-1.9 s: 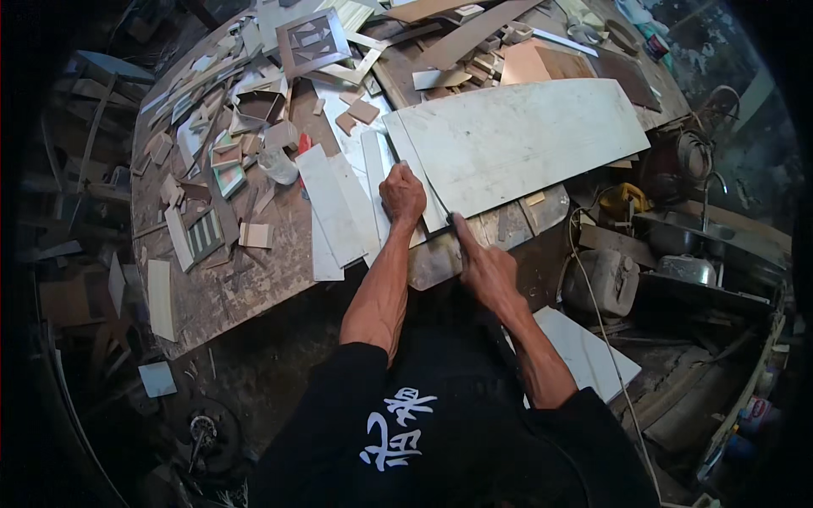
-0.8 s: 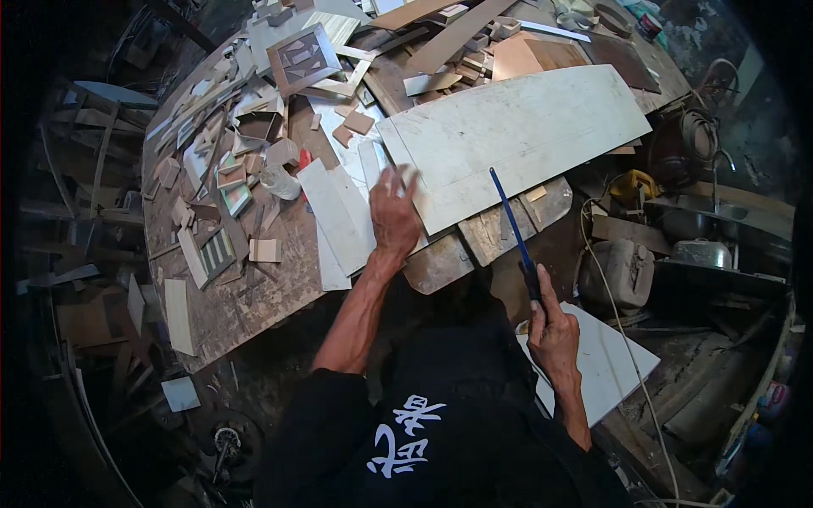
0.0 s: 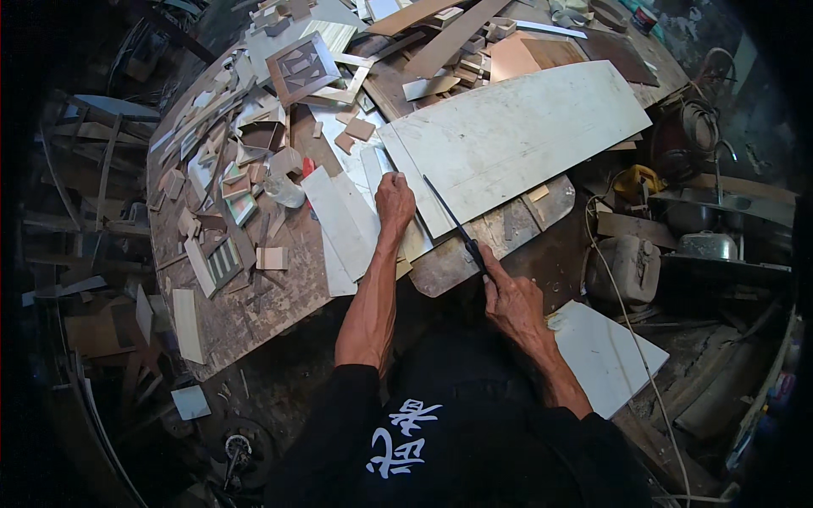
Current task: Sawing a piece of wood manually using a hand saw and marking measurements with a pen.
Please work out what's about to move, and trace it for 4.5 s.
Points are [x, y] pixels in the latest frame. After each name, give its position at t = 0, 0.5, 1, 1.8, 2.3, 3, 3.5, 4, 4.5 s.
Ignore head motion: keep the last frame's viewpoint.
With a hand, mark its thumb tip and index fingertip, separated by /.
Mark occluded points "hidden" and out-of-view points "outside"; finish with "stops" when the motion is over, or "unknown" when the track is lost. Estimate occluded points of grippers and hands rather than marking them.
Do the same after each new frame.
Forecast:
small hand saw with black handle: [460, 229] [456, 230] [453, 216] [457, 232] [447, 214] [458, 236] [449, 217] [457, 229] [460, 240]
left hand: [400, 174]/[399, 177] [397, 166]/[403, 178] [398, 164]/[402, 175] [403, 175]/[408, 190] stops
right hand: [491, 285]/[486, 244] [479, 274]/[471, 230] [473, 253]/[466, 217] [482, 270]/[473, 234] [467, 249]/[457, 214] [480, 275]/[473, 242] [468, 251]/[459, 216] [480, 273]/[473, 242] [485, 287]/[478, 252]

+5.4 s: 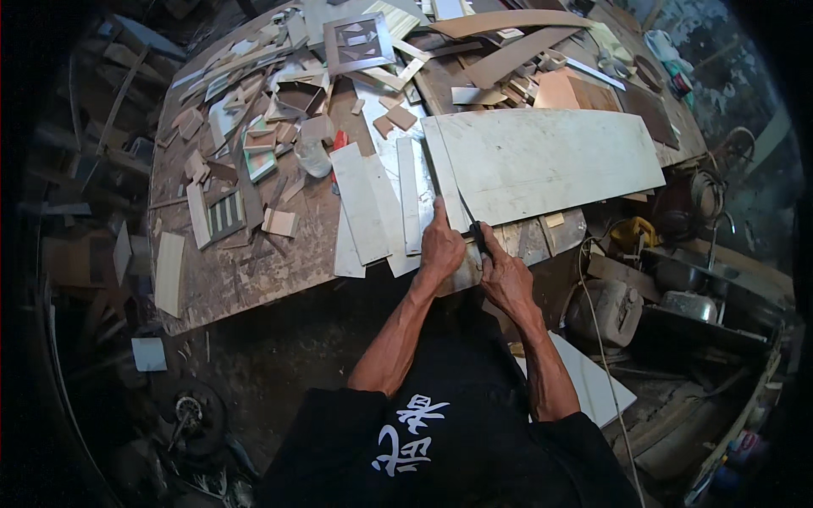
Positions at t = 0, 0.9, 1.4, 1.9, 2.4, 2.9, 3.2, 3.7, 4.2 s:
small hand saw with black handle: [474, 225] [476, 224] [481, 236] [477, 237] [484, 246] [475, 268] [482, 246] [481, 240] [486, 252]
left hand: [451, 231]/[437, 198] [445, 180]/[444, 190] [444, 176]/[444, 191] [439, 179]/[440, 195] [439, 179]/[439, 197] [436, 173]/[437, 191] [439, 178]/[440, 197] stops
right hand: [489, 261]/[486, 226] [489, 259]/[485, 227] [491, 275]/[493, 241] [488, 275]/[490, 241] [495, 293]/[497, 255] [478, 304]/[477, 266] [494, 295]/[493, 260] [494, 276]/[492, 241] [496, 302]/[499, 266]

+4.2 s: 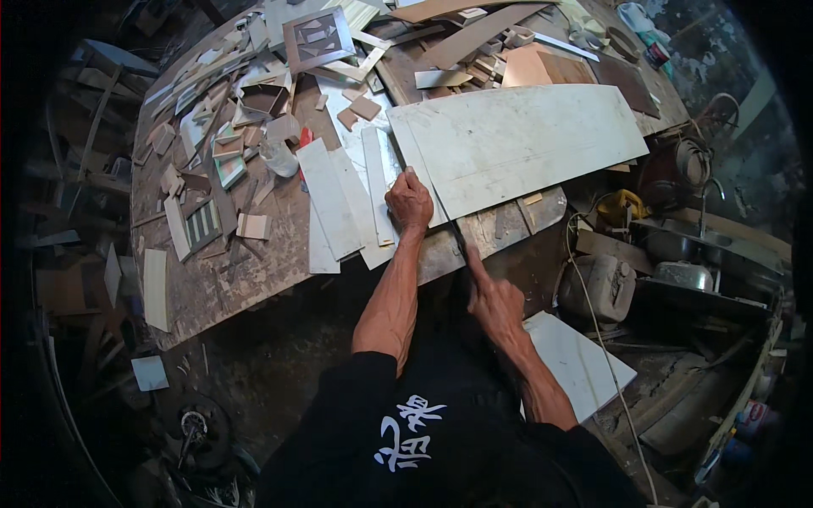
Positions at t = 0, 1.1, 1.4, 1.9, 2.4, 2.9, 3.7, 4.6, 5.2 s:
small hand saw with black handle: [459, 236] [455, 217] [450, 216] [457, 239] [453, 228] [455, 226] [455, 245] [451, 239] [459, 237]
right hand: [475, 286]/[474, 249] [469, 265]/[467, 224] [464, 258]/[461, 223] [478, 289]/[473, 254] [473, 270]/[467, 236] [472, 270]/[470, 233] [476, 302]/[474, 260] [470, 292]/[466, 253] [475, 290]/[472, 246]

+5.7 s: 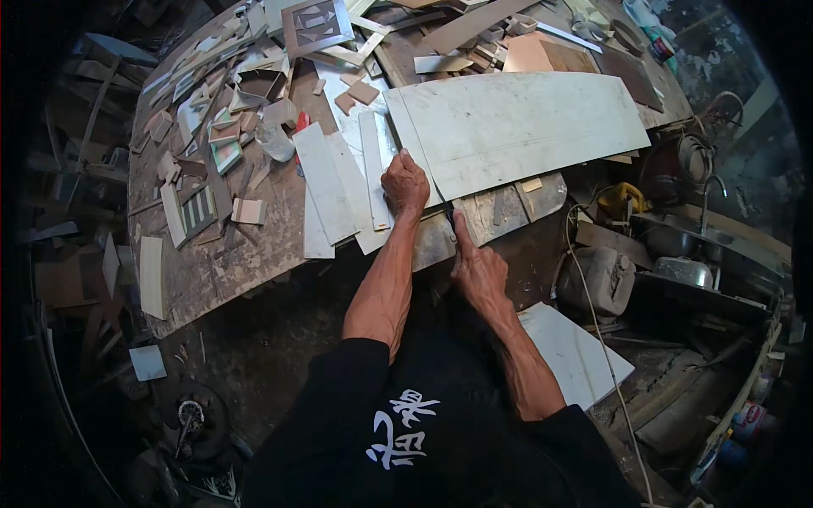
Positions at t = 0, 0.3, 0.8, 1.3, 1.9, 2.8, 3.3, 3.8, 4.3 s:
small hand saw with black handle: [450, 208] [451, 213] [457, 237] [452, 213] [453, 218] [455, 235] [449, 219] [458, 230] [461, 229]
large white wooden board: [517, 128] [521, 131] [516, 132] [524, 131] [524, 132] [517, 132] [519, 132] [523, 132] [530, 142]
narrow white wood offcut strip: hidden hidden hidden hidden hidden hidden hidden [413, 147] [424, 160]
left hand: [405, 152]/[409, 167] [413, 158]/[417, 176] [404, 161]/[409, 179] [413, 160]/[416, 179] [413, 161]/[417, 179] [404, 164]/[409, 181] [408, 164]/[413, 181] [410, 165]/[413, 183] [426, 173]/[426, 189]
right hand: [462, 255]/[460, 213] [465, 261]/[466, 219] [475, 304]/[477, 258] [468, 274]/[466, 226] [468, 276]/[467, 230] [474, 304]/[474, 259] [465, 275]/[465, 230] [474, 300]/[476, 251] [473, 282]/[473, 233]

